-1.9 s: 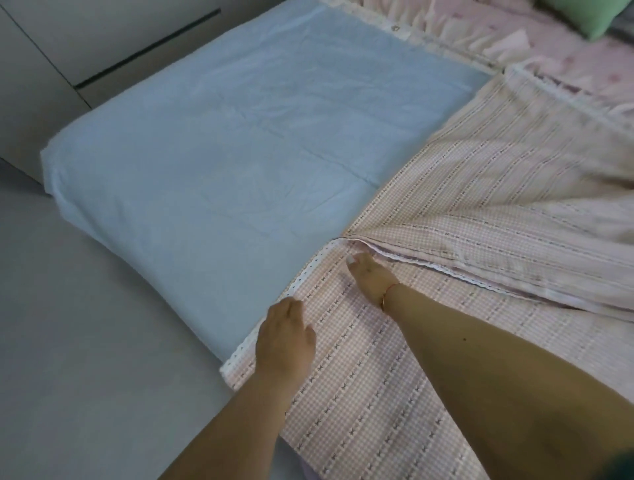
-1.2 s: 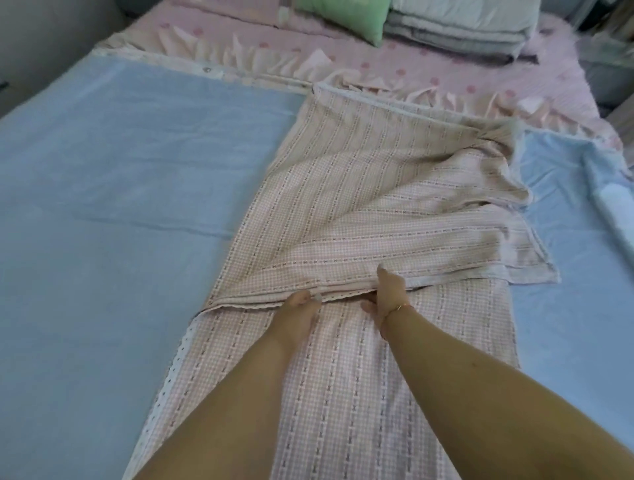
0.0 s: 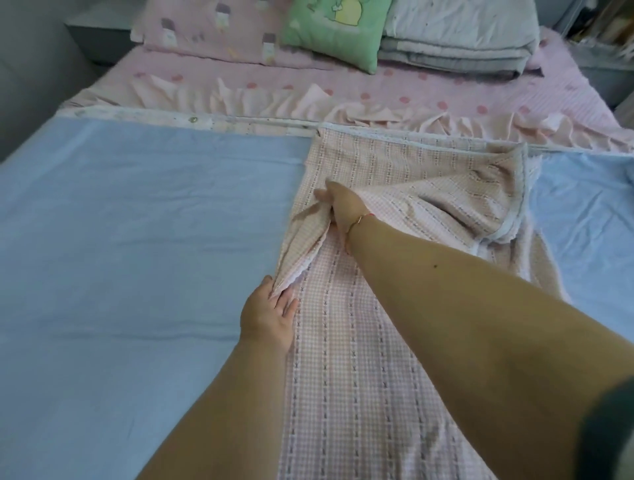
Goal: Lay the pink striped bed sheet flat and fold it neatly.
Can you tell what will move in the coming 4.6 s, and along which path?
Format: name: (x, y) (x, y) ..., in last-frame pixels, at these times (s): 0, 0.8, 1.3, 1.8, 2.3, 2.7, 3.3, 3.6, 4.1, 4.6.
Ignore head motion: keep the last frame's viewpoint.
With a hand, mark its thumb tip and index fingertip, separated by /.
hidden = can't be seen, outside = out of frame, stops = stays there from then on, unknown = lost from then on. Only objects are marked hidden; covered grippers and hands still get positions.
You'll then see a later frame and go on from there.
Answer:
pink striped bed sheet: (386, 307) (407, 280) (407, 271) (408, 260) (380, 236) (399, 235) (392, 236) (404, 244) (411, 291) (433, 346)
left hand: (273, 279)/(281, 274) (349, 240)/(353, 234) (349, 242)/(355, 243) (351, 257)/(363, 247) (315, 193)/(323, 185) (316, 193)/(327, 193) (317, 194)/(330, 197) (334, 214)/(332, 214) (381, 341)/(355, 309) (405, 474)/(375, 415)
right hand: (319, 189)/(317, 198) (392, 234)/(393, 236) (391, 211)/(389, 217) (388, 203)/(382, 205) (313, 148)/(310, 154) (363, 178)/(361, 195) (349, 175)/(349, 185) (353, 208)/(351, 205) (389, 324)/(389, 297) (438, 462)/(443, 411)

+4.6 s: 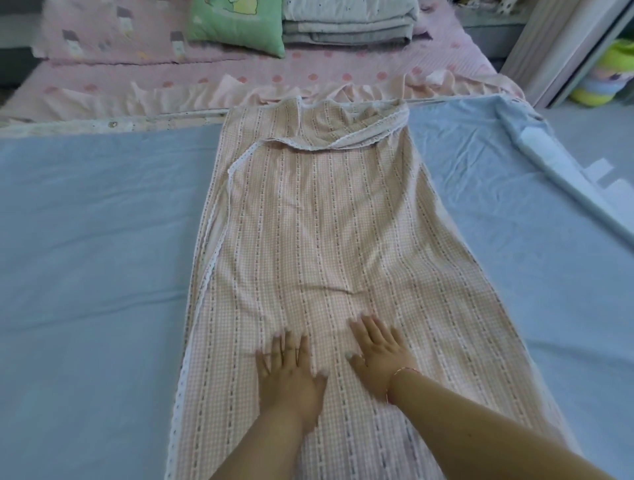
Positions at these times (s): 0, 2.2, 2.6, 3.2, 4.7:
pink striped bed sheet: (337, 267) hidden hidden (360, 362) (330, 220)

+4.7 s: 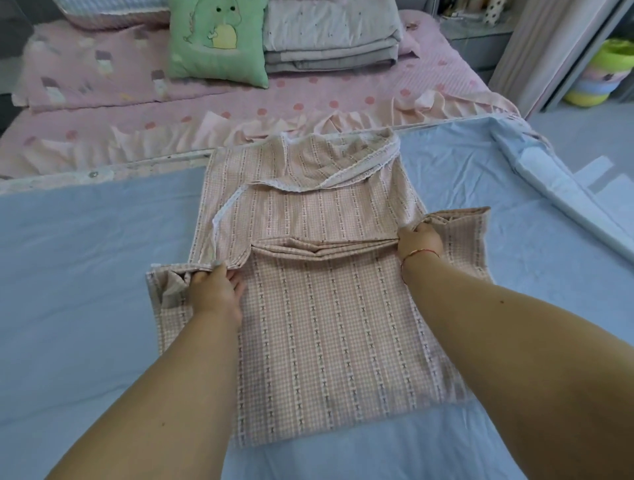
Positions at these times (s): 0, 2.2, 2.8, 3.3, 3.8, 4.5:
pink striped bed sheet: (322, 277) hidden (321, 257) (332, 300) (335, 342) (335, 342)

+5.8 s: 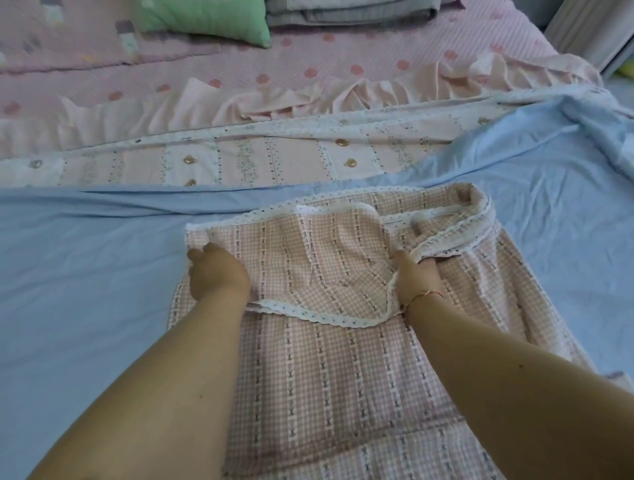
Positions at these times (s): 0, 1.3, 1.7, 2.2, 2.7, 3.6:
pink striped bed sheet: (342, 346) (356, 362) (352, 355) (366, 348) (368, 342) (361, 375)
left hand: (227, 264)/(206, 256) (396, 321)/(375, 317) (356, 285)/(344, 251) (354, 282)/(336, 249) (355, 284)/(337, 249) (365, 312)/(340, 290)
right hand: (397, 248)/(409, 255) (433, 192)/(406, 208) (420, 231)/(415, 224) (483, 204)/(482, 187) (476, 161)/(478, 141) (407, 320)/(405, 291)

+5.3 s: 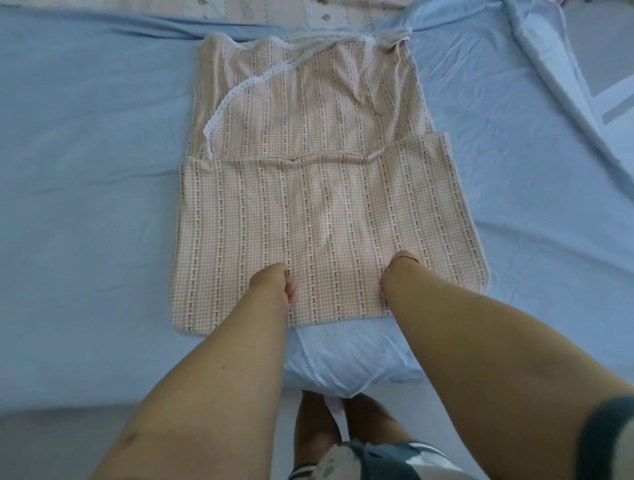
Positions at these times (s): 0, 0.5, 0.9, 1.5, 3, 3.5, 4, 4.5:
pink striped bed sheet: (317, 193) (314, 164) (312, 138) (308, 92) (305, 91) (304, 68) (307, 79) (315, 120)

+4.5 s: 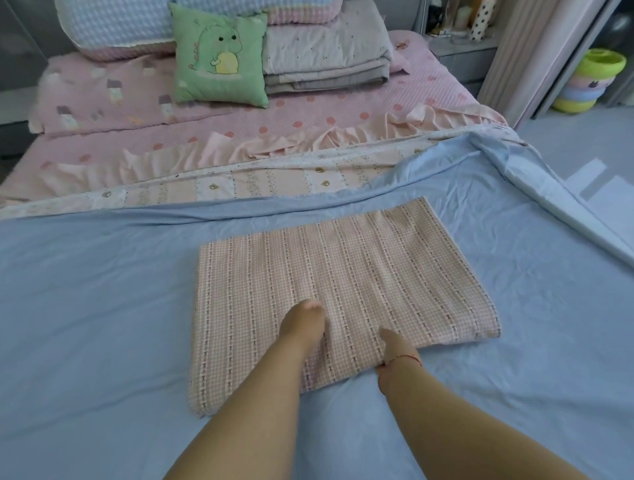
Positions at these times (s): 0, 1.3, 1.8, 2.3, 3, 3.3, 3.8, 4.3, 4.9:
pink striped bed sheet: (337, 295) (338, 288) (332, 286) (338, 283) (339, 293) (338, 285) (341, 286) (341, 300) (352, 353)
left hand: (320, 307)/(322, 307) (334, 260)/(323, 245) (338, 254)/(312, 221) (341, 260)/(326, 246) (337, 274)/(331, 259) (337, 265)/(322, 243) (339, 262)/(325, 250) (331, 235)/(310, 240) (214, 257)/(220, 289)
right hand: (377, 330)/(375, 339) (345, 306)/(340, 329) (342, 301)/(344, 320) (343, 292)/(349, 312) (342, 297)/(351, 319) (341, 296)/(350, 321) (338, 295)/(339, 322) (389, 326)/(390, 322) (468, 242)/(459, 246)

